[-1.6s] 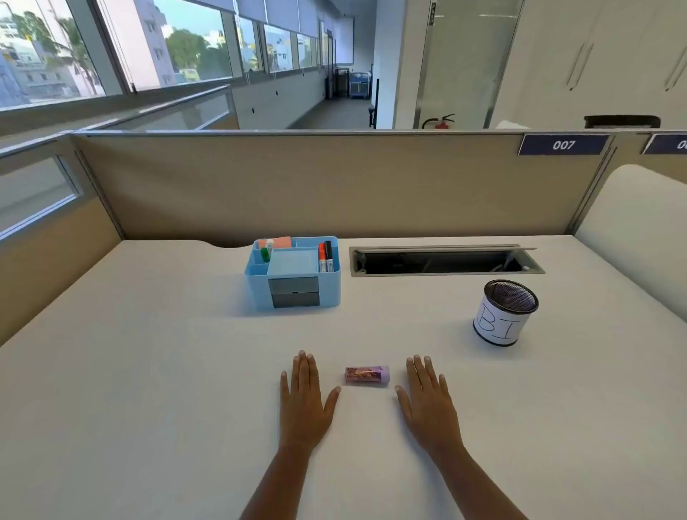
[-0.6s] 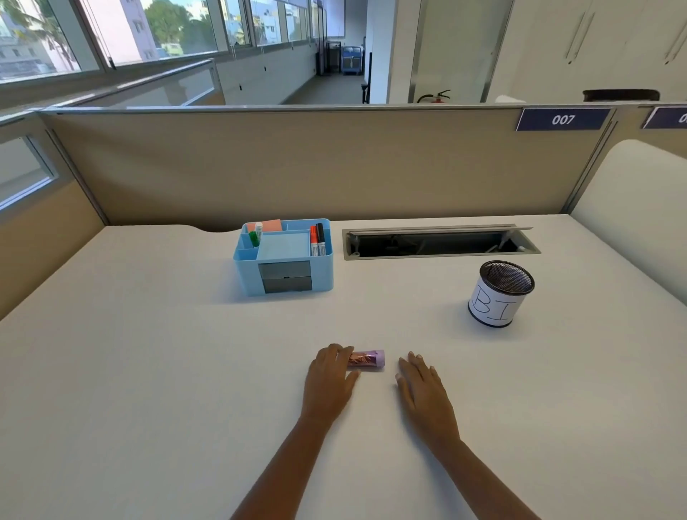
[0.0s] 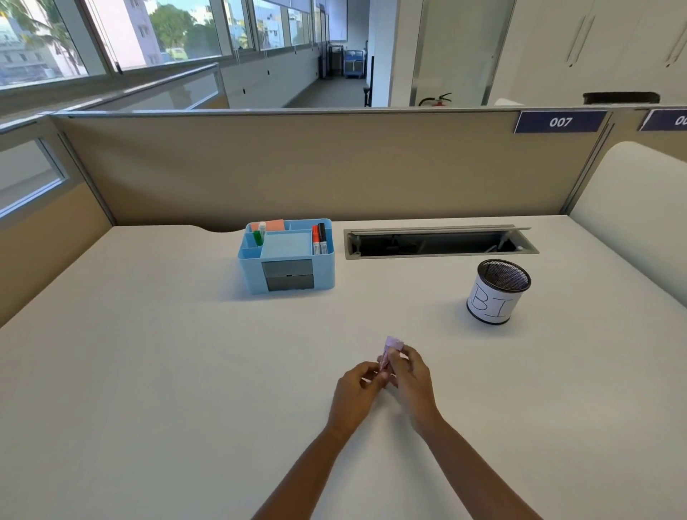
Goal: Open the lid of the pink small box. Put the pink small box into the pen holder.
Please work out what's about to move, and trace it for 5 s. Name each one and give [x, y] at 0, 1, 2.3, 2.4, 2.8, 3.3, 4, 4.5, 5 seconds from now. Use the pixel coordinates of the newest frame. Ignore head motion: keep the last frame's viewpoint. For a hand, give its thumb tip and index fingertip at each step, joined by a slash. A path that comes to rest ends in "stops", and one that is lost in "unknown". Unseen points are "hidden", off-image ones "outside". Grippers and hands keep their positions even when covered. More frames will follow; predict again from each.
small translucent pink tube box: [388, 358] [393, 369] [427, 359] [440, 344] [508, 288] [534, 269] [518, 273] [521, 270] [523, 270]
small lilac box lid: [394, 343] hidden hidden hidden [349, 352] stops
left hand: [385, 371]/[387, 369] [390, 350]/[388, 357] [369, 359]/[359, 340] [380, 351]/[366, 325] [459, 319]/[422, 288] [513, 309]/[465, 277] [516, 303]/[481, 273] stops
right hand: [390, 350]/[385, 347] [381, 364]/[388, 352] [419, 365]/[418, 343] [434, 352]/[434, 331] [501, 295]/[505, 276] [526, 275]/[529, 260] [520, 278]/[513, 264] [522, 268]/[519, 262] [516, 273]/[515, 262]

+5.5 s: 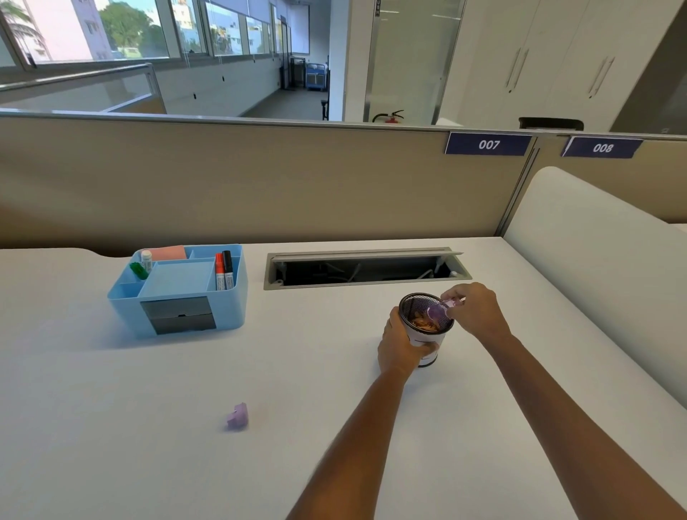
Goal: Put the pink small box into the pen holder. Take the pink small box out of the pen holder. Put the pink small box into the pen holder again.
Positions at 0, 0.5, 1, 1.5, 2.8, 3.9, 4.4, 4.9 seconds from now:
small translucent pink tube box: [442, 309] [421, 293] [367, 314] [280, 341] [319, 311] [462, 294] [430, 284] [420, 280]
left hand: [438, 343]/[404, 307] [421, 353]/[383, 314] [348, 315]/[364, 313] [272, 344]/[279, 343] [321, 323]/[319, 310] [425, 328]/[410, 313] [411, 307]/[400, 295] [413, 298]/[415, 288]
right hand: [446, 310]/[443, 297] [432, 305]/[433, 297] [377, 323]/[362, 334] [307, 369]/[289, 384] [328, 327]/[330, 320] [449, 296]/[457, 290] [446, 289]/[440, 295] [424, 292]/[414, 296]

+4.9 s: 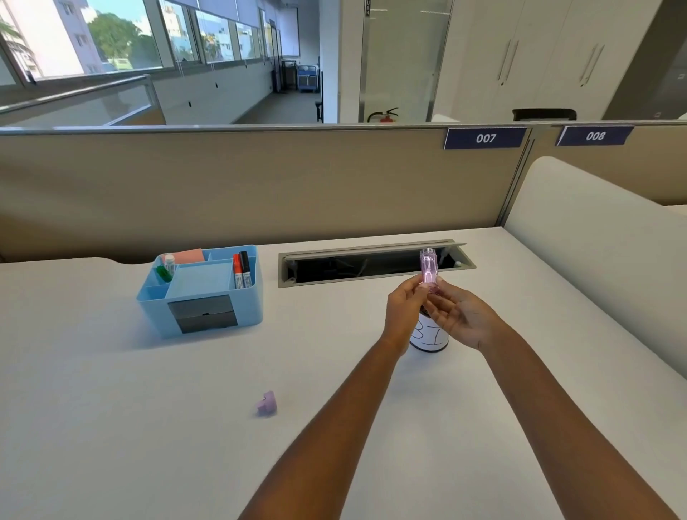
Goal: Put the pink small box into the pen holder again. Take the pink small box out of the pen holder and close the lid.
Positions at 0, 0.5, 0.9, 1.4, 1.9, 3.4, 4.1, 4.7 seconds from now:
small translucent pink tube box: [429, 268] [427, 281] [427, 290] [426, 294] [426, 294] [456, 294] [379, 313] [258, 344]
left hand: [424, 285]/[425, 276] [403, 286]/[414, 279] [400, 286]/[408, 274] [402, 285]/[410, 275] [400, 283]/[407, 276] [428, 312]/[421, 300] [378, 314]/[382, 312] [258, 350]/[254, 343]
right hand: [434, 279]/[425, 283] [442, 273]/[444, 265] [417, 307]/[416, 297] [416, 315]/[413, 301] [410, 318]/[409, 297] [455, 296]/[459, 281] [385, 315]/[380, 317] [268, 412]/[270, 389]

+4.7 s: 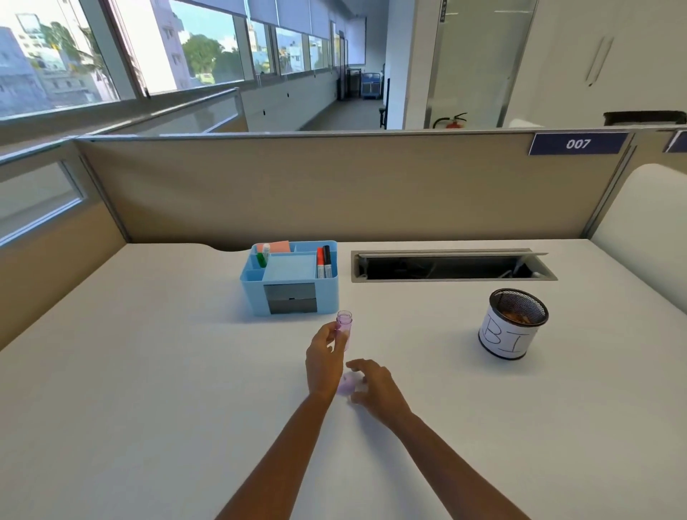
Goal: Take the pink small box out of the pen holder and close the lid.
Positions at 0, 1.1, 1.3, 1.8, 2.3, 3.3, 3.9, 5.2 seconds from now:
small translucent pink tube box: [342, 329] [348, 353] [351, 353] [358, 352] [360, 353] [370, 354] [375, 355] [374, 343]
small lilac box lid: [349, 383] [364, 346] [366, 345] [373, 344] [373, 344] [373, 335] [382, 342] [375, 328]
left hand: [343, 334]/[337, 328] [353, 351]/[348, 339] [355, 350]/[352, 338] [364, 351]/[356, 337] [368, 353]/[361, 341] [372, 366]/[364, 347] [363, 367]/[363, 346] [367, 354]/[373, 341]
right hand: [347, 392]/[348, 372] [365, 348]/[366, 329] [366, 341]/[369, 332] [374, 335]/[377, 336] [372, 342]/[370, 330] [375, 350]/[385, 329] [384, 345]/[380, 351] [366, 349]/[371, 342]

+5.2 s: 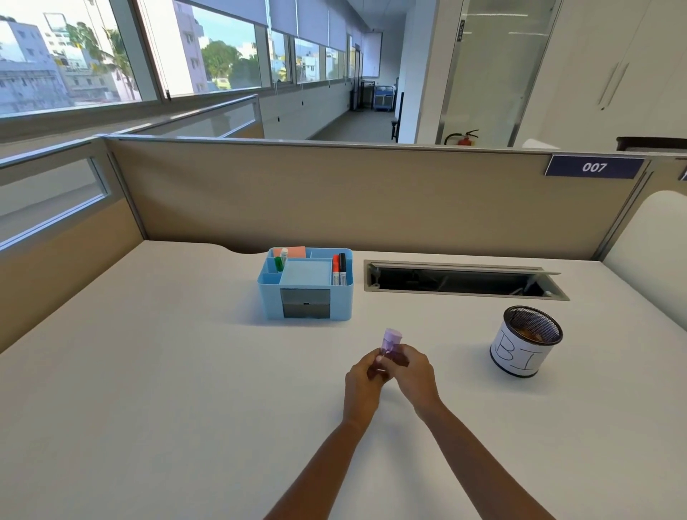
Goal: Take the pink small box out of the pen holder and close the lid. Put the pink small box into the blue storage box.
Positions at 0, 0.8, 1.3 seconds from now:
small translucent pink tube box: [388, 353] [325, 285] [312, 277]
small lilac box lid: [392, 338] [311, 282] [301, 278]
left hand: [381, 363]/[387, 351] [328, 350]/[311, 328] [331, 384]/[312, 362]
right hand: [380, 358]/[385, 352] [320, 290]/[325, 271] [308, 284]/[313, 269]

